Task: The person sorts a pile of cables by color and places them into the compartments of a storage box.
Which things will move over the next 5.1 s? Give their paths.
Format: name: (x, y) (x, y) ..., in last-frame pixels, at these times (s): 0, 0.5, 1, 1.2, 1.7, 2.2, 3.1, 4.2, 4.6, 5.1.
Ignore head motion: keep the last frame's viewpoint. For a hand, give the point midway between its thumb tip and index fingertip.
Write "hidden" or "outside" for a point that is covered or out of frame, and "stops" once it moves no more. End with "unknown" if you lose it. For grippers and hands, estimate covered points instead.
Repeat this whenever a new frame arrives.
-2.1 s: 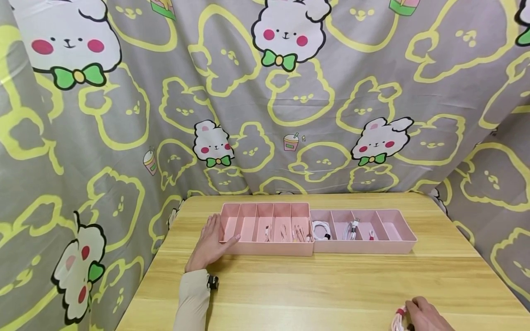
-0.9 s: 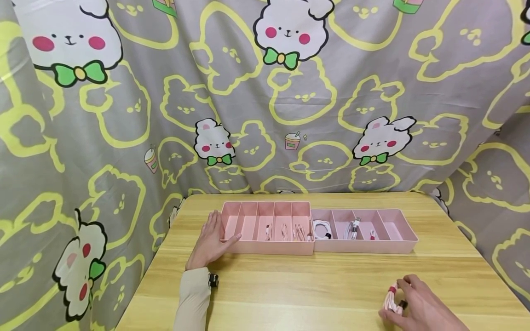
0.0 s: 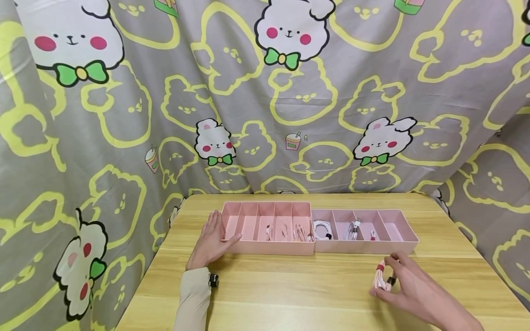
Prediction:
pink coiled cable with red tie: (382, 278) (371, 264) (361, 252) (357, 248) (348, 240) (335, 231) (304, 221) (280, 216) (271, 217) (263, 217)
right hand: (377, 278) (368, 263) (360, 252) (355, 249) (346, 238) (335, 233) (302, 225) (276, 222) (269, 225) (261, 223)

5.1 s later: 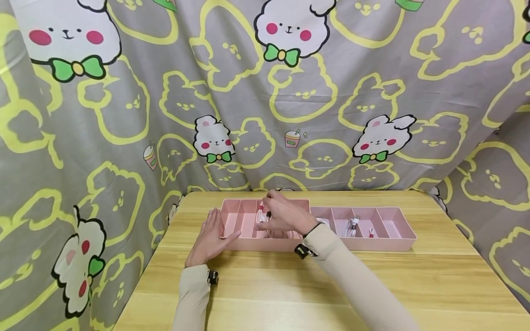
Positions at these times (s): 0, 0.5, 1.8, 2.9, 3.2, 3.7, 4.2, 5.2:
pink coiled cable with red tie: (263, 214) (257, 216) (249, 217) (247, 216) (246, 216) (247, 217) (249, 228) (249, 228)
right hand: (260, 220) (255, 224) (248, 225) (247, 225) (246, 226) (244, 223) (242, 216) (252, 215)

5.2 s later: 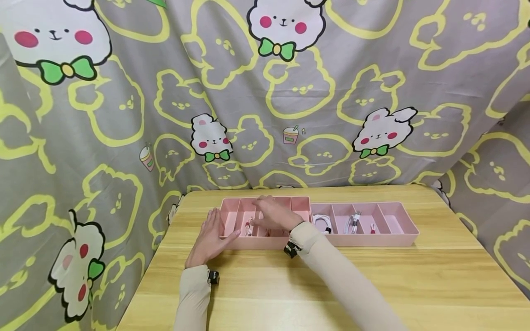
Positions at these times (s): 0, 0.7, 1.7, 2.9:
right hand: (251, 214) (275, 210) (333, 217) (410, 256)

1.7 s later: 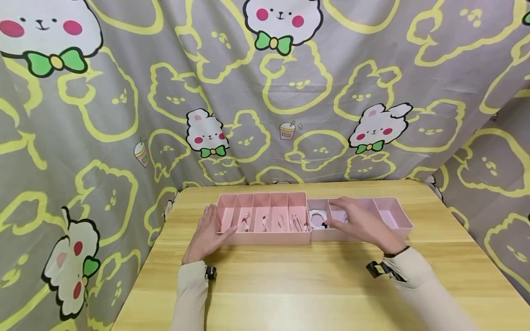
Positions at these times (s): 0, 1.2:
right hand: (329, 213) (405, 251)

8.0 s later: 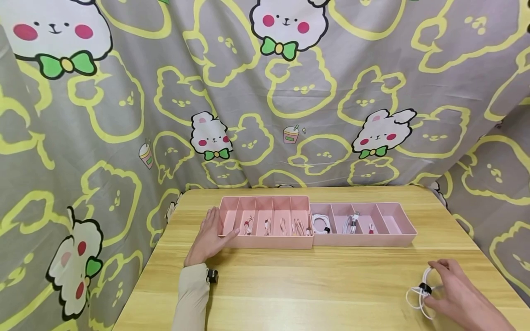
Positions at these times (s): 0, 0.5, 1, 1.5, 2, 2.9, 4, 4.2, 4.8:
white coiled cable with black strap: (423, 291) (427, 282) (427, 275) (430, 267) (430, 260) (429, 245) (422, 228) (420, 225) (415, 220)
right hand: (430, 283) (434, 274) (435, 266) (437, 258) (436, 251) (434, 238) (427, 219) (425, 216) (419, 210)

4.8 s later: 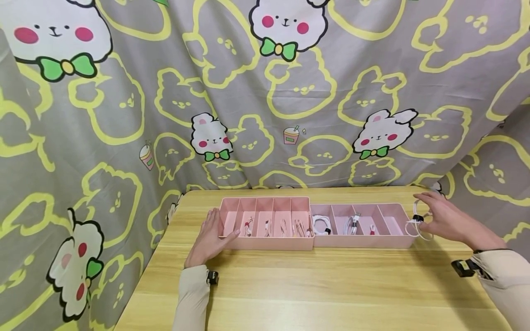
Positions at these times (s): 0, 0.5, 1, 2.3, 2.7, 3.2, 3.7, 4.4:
white coiled cable with black strap: (417, 221) (411, 218) (408, 218) (401, 220) (400, 221) (396, 221) (394, 219) hidden
right hand: (420, 211) (414, 209) (412, 209) (405, 213) (405, 214) (398, 216) (398, 218) unknown

